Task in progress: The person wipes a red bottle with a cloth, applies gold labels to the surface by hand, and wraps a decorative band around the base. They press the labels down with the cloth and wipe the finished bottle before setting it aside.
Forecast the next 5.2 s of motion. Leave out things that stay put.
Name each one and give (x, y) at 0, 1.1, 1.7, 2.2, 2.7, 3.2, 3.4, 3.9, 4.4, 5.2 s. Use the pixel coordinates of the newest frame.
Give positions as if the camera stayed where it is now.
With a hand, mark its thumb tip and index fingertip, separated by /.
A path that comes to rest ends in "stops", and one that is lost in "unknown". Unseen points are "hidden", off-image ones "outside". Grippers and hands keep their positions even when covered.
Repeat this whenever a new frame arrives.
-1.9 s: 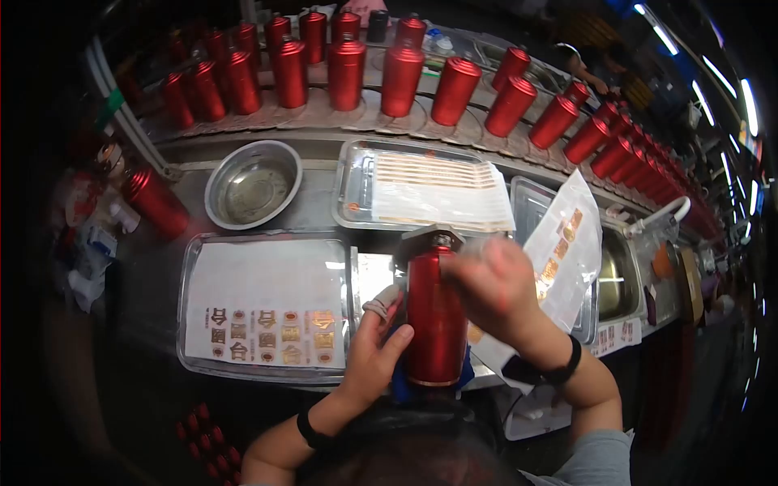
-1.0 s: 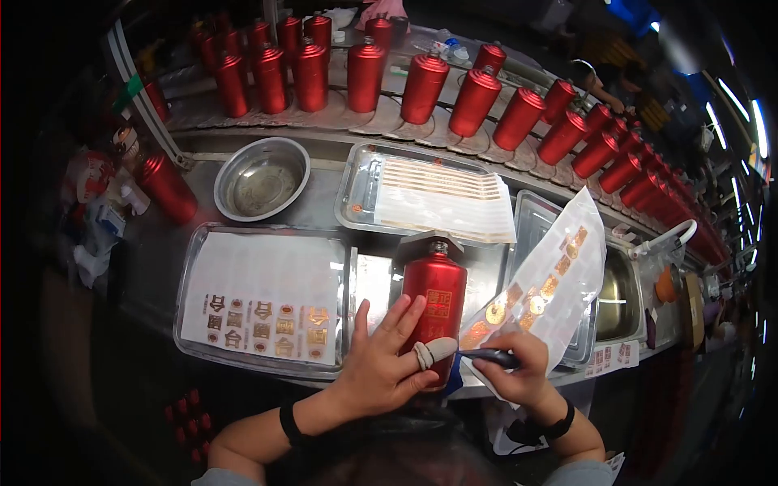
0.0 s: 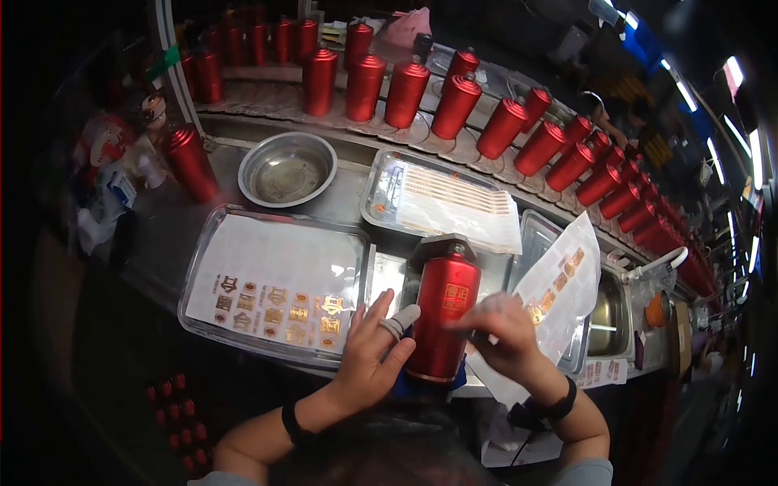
red bottle with gold labels: (444, 316) (451, 325) (451, 365) (186, 468) (211, 468) outside outside outside outside hidden
left hand: (409, 343)/(413, 312) (464, 259)/(440, 262) (461, 284)/(454, 274) (125, 425)/(127, 417) (210, 466)/(206, 472) outside outside (220, 483)/outside (226, 474)/(222, 477) (162, 381)/(160, 376)
right hand: (465, 335)/(459, 326) (450, 394)/(490, 336) (438, 432)/(491, 363) (292, 458)/(230, 431) (267, 403)/(249, 350) (248, 428)/(225, 391) (254, 431)/(229, 396) (262, 430)/(241, 396) (305, 421)/(298, 383) (329, 441)/(318, 407)

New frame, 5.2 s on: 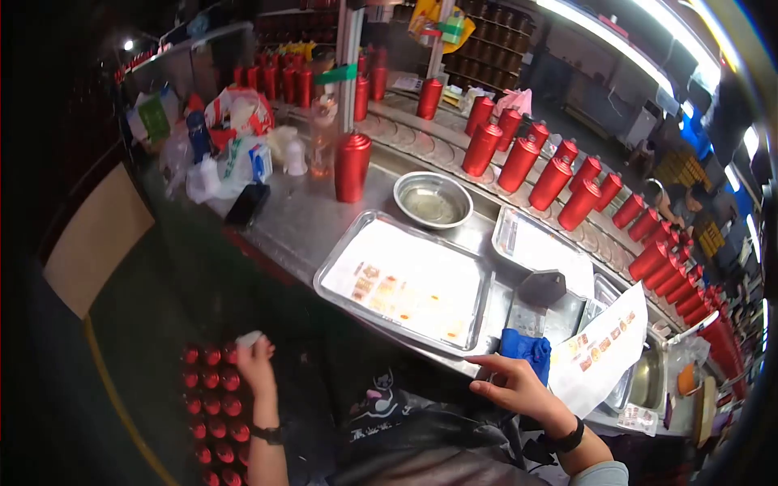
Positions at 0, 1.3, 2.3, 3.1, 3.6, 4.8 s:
red bottle: (353, 168) (450, 312) (530, 338) (537, 328) stops
gold Chinese character decal: (363, 283) (363, 283) (363, 283) (363, 283) (363, 283) (360, 261)
left hand: (261, 338)/(259, 334) (500, 275)/(480, 238) (564, 306)/(547, 295) (416, 274)/(412, 249) (369, 268)/(366, 234) (361, 255)/(355, 227)
right hand: (473, 388)/(469, 362) (512, 372)/(509, 323) (535, 376)/(557, 333) (536, 375)/(551, 331) (530, 370)/(551, 327) (531, 378)/(548, 335)

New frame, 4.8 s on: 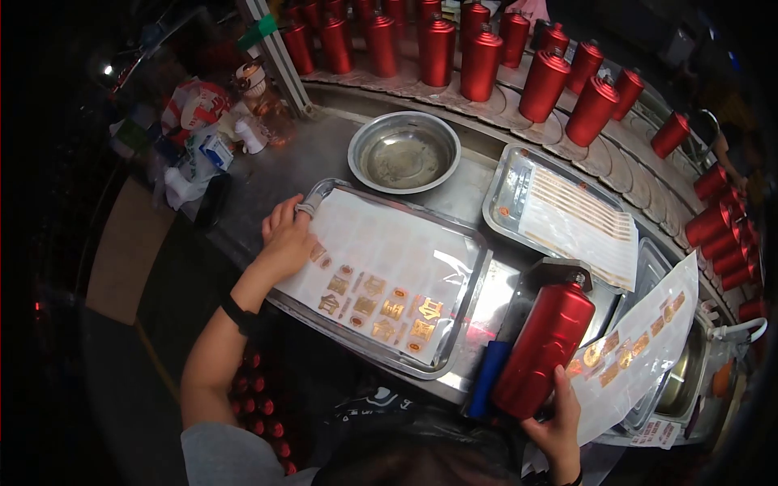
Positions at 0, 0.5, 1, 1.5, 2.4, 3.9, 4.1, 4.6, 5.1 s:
red bottle: (543, 349) (546, 351) (565, 361) (556, 356) (544, 353) (562, 361) stops
gold Chinese character decal: (317, 254) hidden hidden hidden (428, 170) (577, 349) stops
left hand: (317, 246)/(309, 211) (334, 231)/(328, 194) (320, 204)/(316, 187) (342, 165)/(347, 140) (409, 150)/(415, 133) (584, 323)/(596, 295) (584, 324)/(595, 295) (586, 320)/(595, 291) (581, 316)/(594, 287)
right hand: (520, 417)/(555, 367) (522, 419)/(558, 369) (529, 420)/(571, 377) (524, 419)/(563, 372) (525, 414)/(574, 363) (577, 357)/(590, 329) (578, 352)/(589, 327) (576, 352)/(589, 327) (570, 355)/(588, 327)

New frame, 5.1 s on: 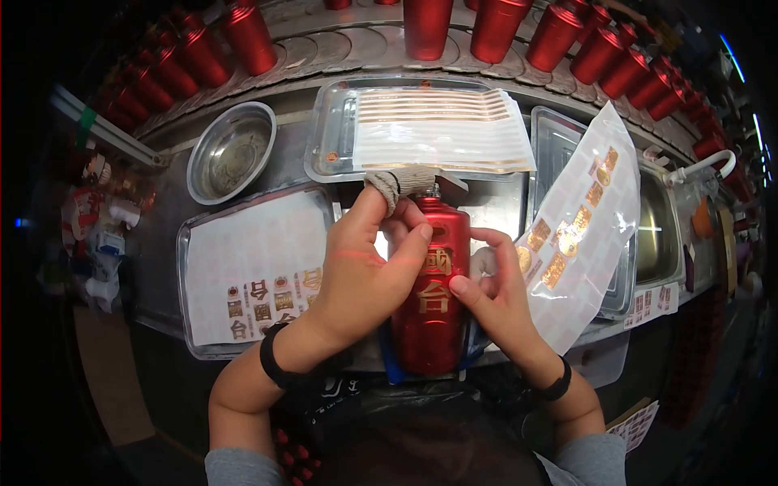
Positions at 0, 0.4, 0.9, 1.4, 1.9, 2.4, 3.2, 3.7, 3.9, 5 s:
dark blue scraper: hidden (488, 316) (472, 299) (482, 294) hidden hidden hidden hidden hidden hidden
left hand: (424, 230)/(422, 186) (410, 258)/(381, 191) (437, 293)/(386, 210) (424, 247)/(397, 199) (422, 243)/(397, 196) (420, 234)/(393, 199) (428, 301)/(392, 236) unknown
right hand: (450, 279)/(469, 233) (459, 256)/(474, 217) (432, 232)/(450, 206) (445, 224)/(452, 206) (443, 239)/(454, 208) (453, 228)/(457, 208) (454, 271)/(458, 243) (452, 281)/(459, 247) (443, 286)/(457, 247) (455, 298)/(462, 248)

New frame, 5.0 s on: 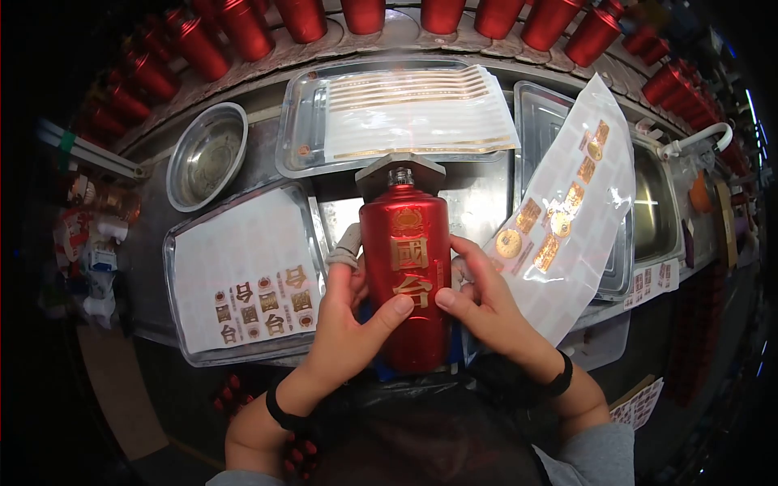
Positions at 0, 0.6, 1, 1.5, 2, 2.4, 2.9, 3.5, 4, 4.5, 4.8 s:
dark blue scraper: hidden hidden hidden hidden (489, 255) (448, 149) (430, 209) (417, 296) (481, 273) (492, 247) (496, 263)
left hand: (409, 297)/(363, 229) (402, 262)/(363, 208) (400, 245)/(365, 204) (394, 276)/(366, 228) (409, 315)/(364, 240) (409, 315)/(362, 238) (405, 313)/(366, 260) (371, 302)/(363, 251) (400, 304)/(368, 247) (402, 303)/(363, 234) (427, 310)/(440, 266)
right hand: (437, 292)/(444, 237) (430, 255)/(444, 216) (423, 243)/(444, 217) (419, 283)/(448, 228) (489, 245)/(492, 226) (437, 170)/(450, 138) (429, 213)/(425, 188) (414, 304)/(388, 282) (468, 274)/(485, 260) (480, 243)/(499, 237) (483, 258)/(497, 246)

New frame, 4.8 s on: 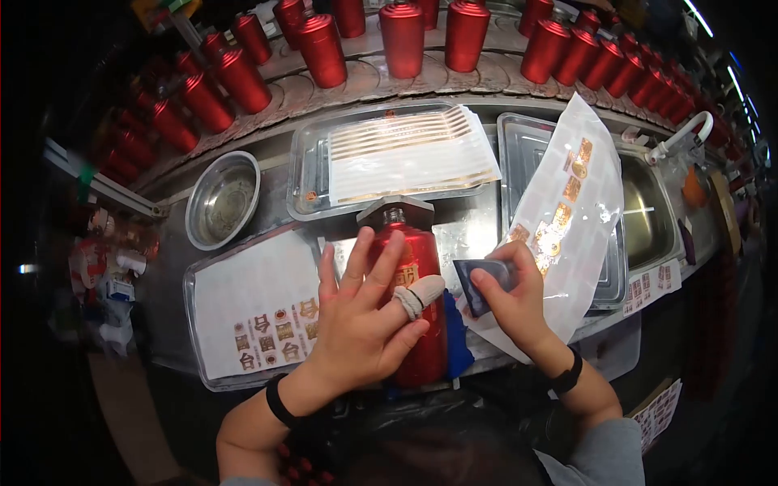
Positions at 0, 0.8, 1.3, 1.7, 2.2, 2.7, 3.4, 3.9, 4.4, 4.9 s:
dark blue scraper: (483, 283) (460, 323) (468, 313) (401, 272) (433, 372) (551, 259) (549, 247) (544, 246) hidden hidden
gold Chinese character decal: (406, 278) (404, 286) (404, 286) (400, 289) (403, 283) (402, 284) (396, 282) stops
gold medallion decal strip: (517, 238) (517, 238) (517, 238) (517, 238) (517, 238) (517, 238) (517, 267) (520, 266) (576, 250) (652, 201)
left hand: (420, 326)/(429, 288) (373, 306)/(382, 274) (395, 278)/(407, 249) (358, 318)/(361, 282) (376, 329)/(358, 282) (392, 324)/(359, 272) (390, 324)/(365, 275) (390, 320)/(378, 288) (395, 323)/(387, 297) (392, 322)/(378, 286)
right hand: (470, 280)/(483, 268) (450, 322)/(462, 304) (459, 309)/(474, 294) (398, 279)/(385, 266) (434, 371)/(426, 356) (535, 232)/(532, 228) (521, 236)/(518, 221) (512, 228)/(514, 222) (561, 200)/(563, 196) (653, 220)/(655, 218)

